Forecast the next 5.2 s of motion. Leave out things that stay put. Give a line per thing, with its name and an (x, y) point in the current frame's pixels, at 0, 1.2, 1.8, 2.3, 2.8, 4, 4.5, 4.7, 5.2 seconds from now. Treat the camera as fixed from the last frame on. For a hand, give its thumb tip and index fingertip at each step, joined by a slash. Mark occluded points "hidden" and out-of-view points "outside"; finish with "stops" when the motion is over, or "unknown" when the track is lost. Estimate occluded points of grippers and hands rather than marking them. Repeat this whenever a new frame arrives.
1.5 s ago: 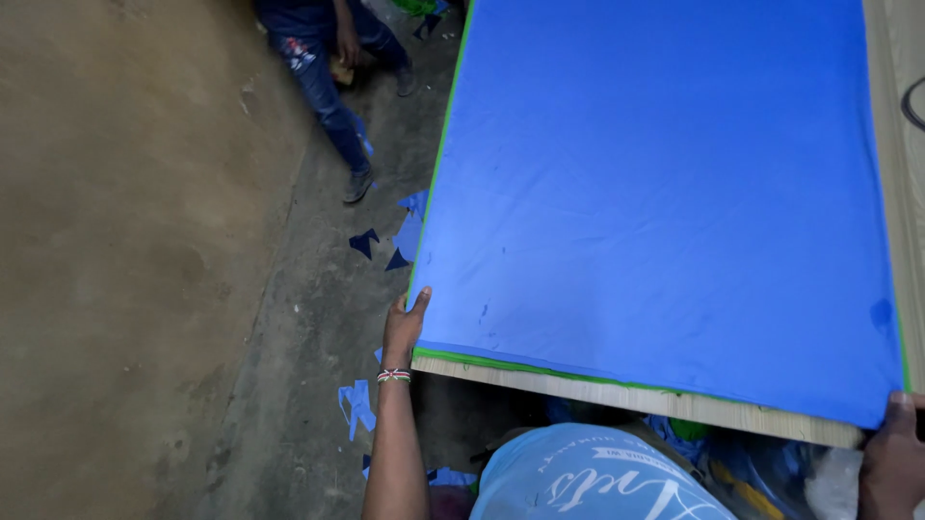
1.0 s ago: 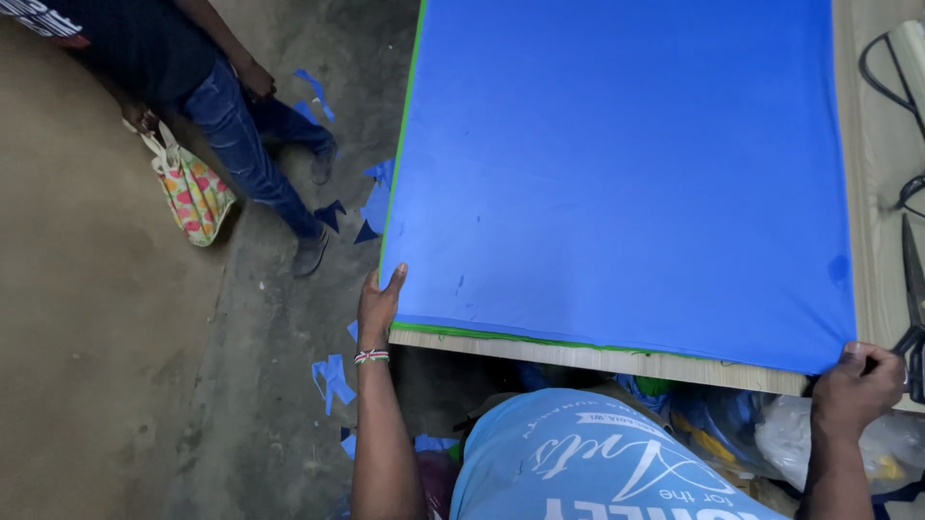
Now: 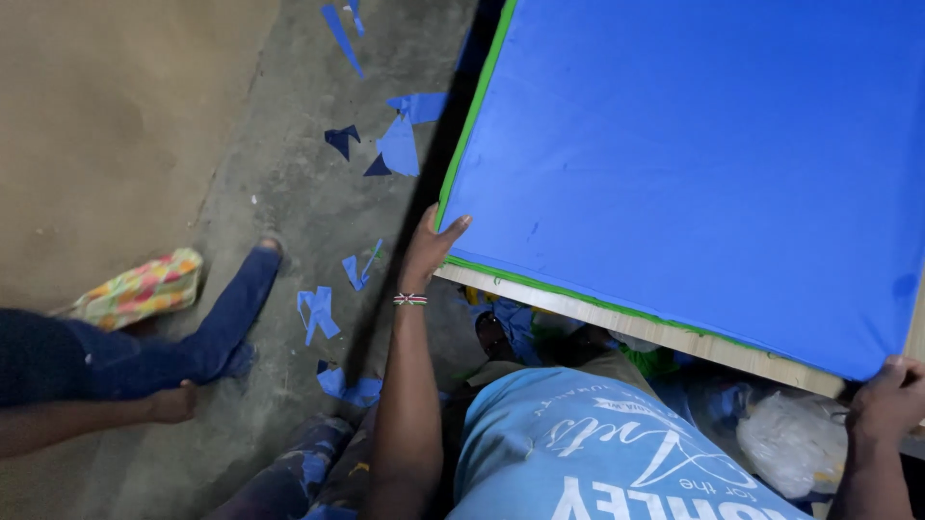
blue fabric sheet: (694, 152) (341, 182) stops
blue fabric sheet: hidden hidden outside outside (260, 105) (293, 23) outside outside outside
left hand: (466, 218)/(436, 203) (469, 227)/(457, 213) (451, 229)/(435, 215) (436, 236)/(435, 217) (203, 164)/(275, 150) (357, 203)/(364, 209) (380, 203)/(374, 214) (370, 194)/(376, 201) (389, 189)/(393, 202)
right hand: (899, 359)/(892, 364) (568, 260)/(567, 235) (474, 295)/(479, 281) (427, 323)/(429, 310) (361, 108)/(326, 101) (356, 291)/(359, 273) (318, 262)/(350, 270) (342, 243)/(367, 263) (406, 242)/(401, 259)

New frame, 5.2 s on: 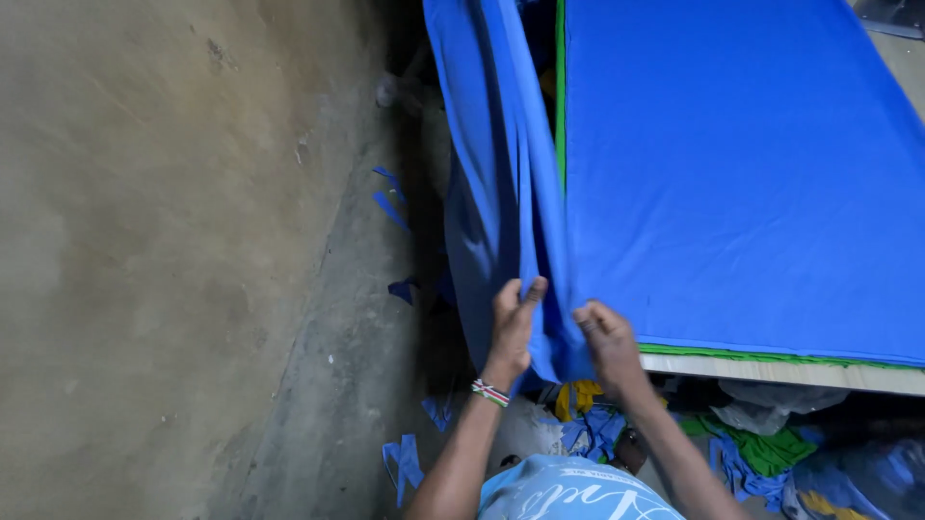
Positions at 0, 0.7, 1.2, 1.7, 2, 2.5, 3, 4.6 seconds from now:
blue fabric sheet: (499, 159) (530, 175) (492, 154) (494, 170) (500, 171) (513, 185) (517, 206) (529, 172)
left hand: (537, 282)/(536, 295) (482, 325)/(483, 318) (534, 315)/(533, 330) (543, 332)/(547, 331) (530, 339)/(540, 339) (525, 354)/(532, 368) (483, 349)/(492, 348) (259, 347)/(258, 334)
right hand: (577, 311)/(573, 329) (658, 312)/(654, 312) (541, 340)/(545, 335) (559, 341)/(555, 334) (552, 354)/(548, 350) (543, 374)/(546, 380) (536, 371)/(519, 364) (786, 288)/(786, 298)

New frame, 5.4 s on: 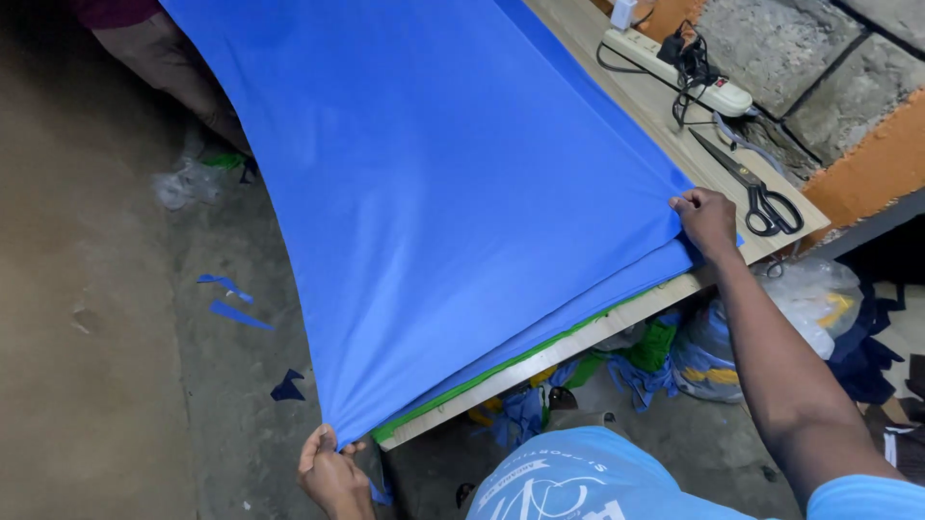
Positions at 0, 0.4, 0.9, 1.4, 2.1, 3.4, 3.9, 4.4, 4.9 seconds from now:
blue fabric sheet: (426, 166) (501, 118) (522, 120) (534, 148) (535, 165) (473, 251) (333, 309) stops
left hand: (323, 427)/(326, 425) (358, 385)/(363, 382) (357, 385)/(360, 383) (364, 394)/(365, 389) (366, 404)/(366, 401) (390, 349)/(369, 366) (373, 370)/(375, 365) (372, 373)/(359, 380) (372, 366)/(366, 374)
right hand: (673, 199)/(683, 215) (689, 195)/(698, 195) (703, 211)/(715, 217) (718, 225)/(726, 225) (725, 233)/(733, 234) unknown

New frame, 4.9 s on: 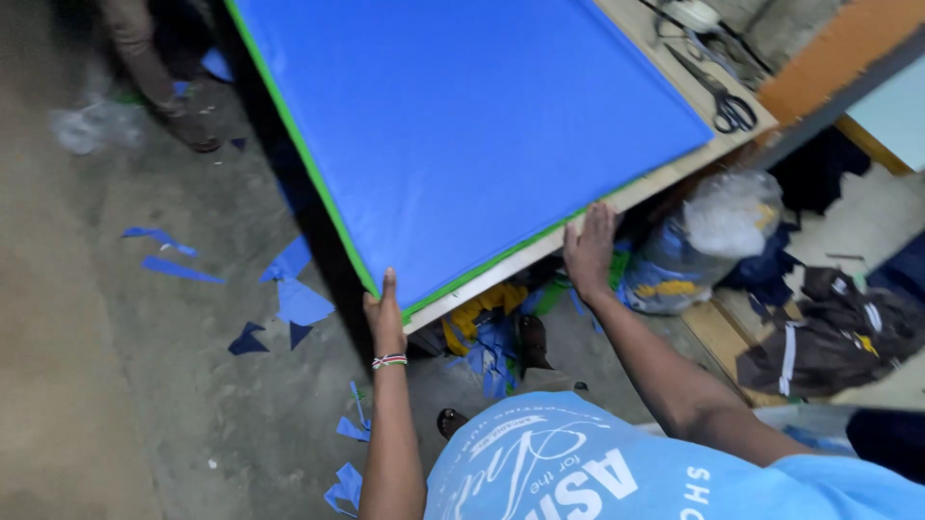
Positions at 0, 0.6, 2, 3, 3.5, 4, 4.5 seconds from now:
right hand: (572, 227)/(592, 211) (565, 260)/(563, 229) (463, 361)/(447, 349) (484, 372)/(476, 361) stops

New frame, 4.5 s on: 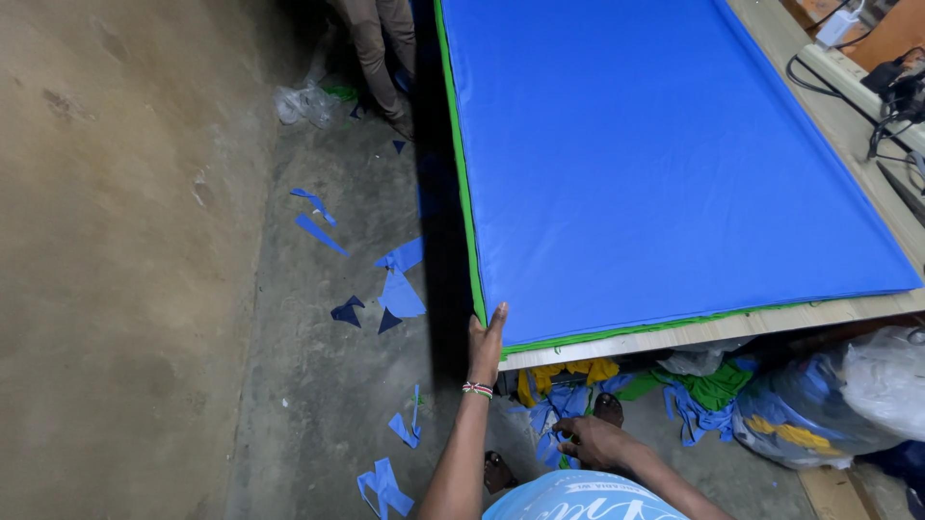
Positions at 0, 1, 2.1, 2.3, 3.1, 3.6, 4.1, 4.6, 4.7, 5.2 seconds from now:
right hand: (558, 446)/(553, 429) (564, 445)/(560, 428) (570, 443)/(563, 430) (570, 446)/(563, 433) (570, 452)/(564, 435) (571, 454)/(559, 435) (572, 449)/(565, 435) (580, 403)/(568, 385) (599, 356)/(587, 345) (716, 257)/(725, 236)

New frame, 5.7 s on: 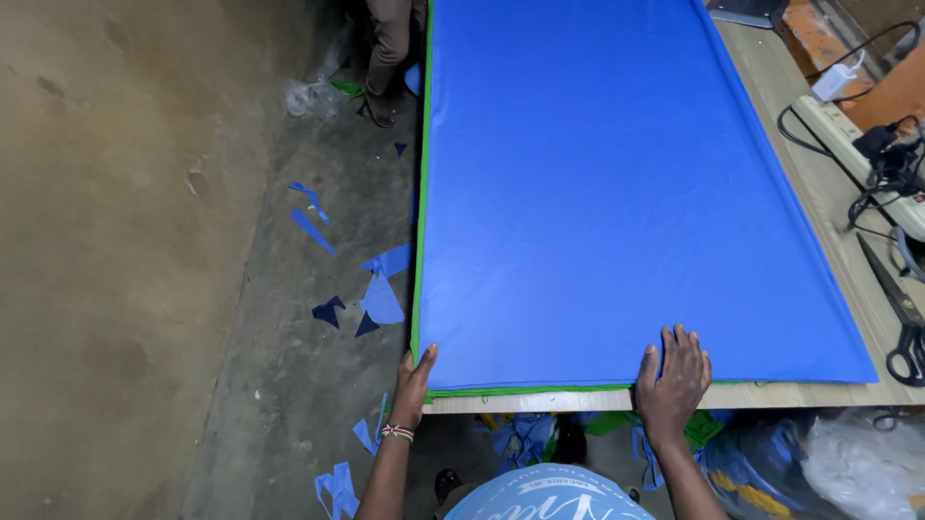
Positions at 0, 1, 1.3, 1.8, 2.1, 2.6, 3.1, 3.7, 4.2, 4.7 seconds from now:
blue fabric sheet: hidden (386, 13) (386, 13) (386, 13) (386, 13) (245, 349) (311, 315) (277, 364) (241, 369) (276, 365)
left hand: (434, 347)/(432, 336) (433, 348)/(413, 345) (435, 352)/(420, 345) (356, 371)/(368, 382) (202, 343)/(242, 319) (272, 477)/(294, 425) (325, 430)/(308, 426) (163, 516)/(193, 490) (65, 503)/(84, 490) (171, 447)/(173, 438)
right hand: (651, 349)/(666, 329) (657, 346)/(668, 331) (652, 350)/(666, 330) (398, 418)/(405, 386) (395, 345)/(407, 317) (280, 332)/(273, 335) (361, 364)/(330, 374) (357, 491)/(365, 473) outside outside/(451, 486)

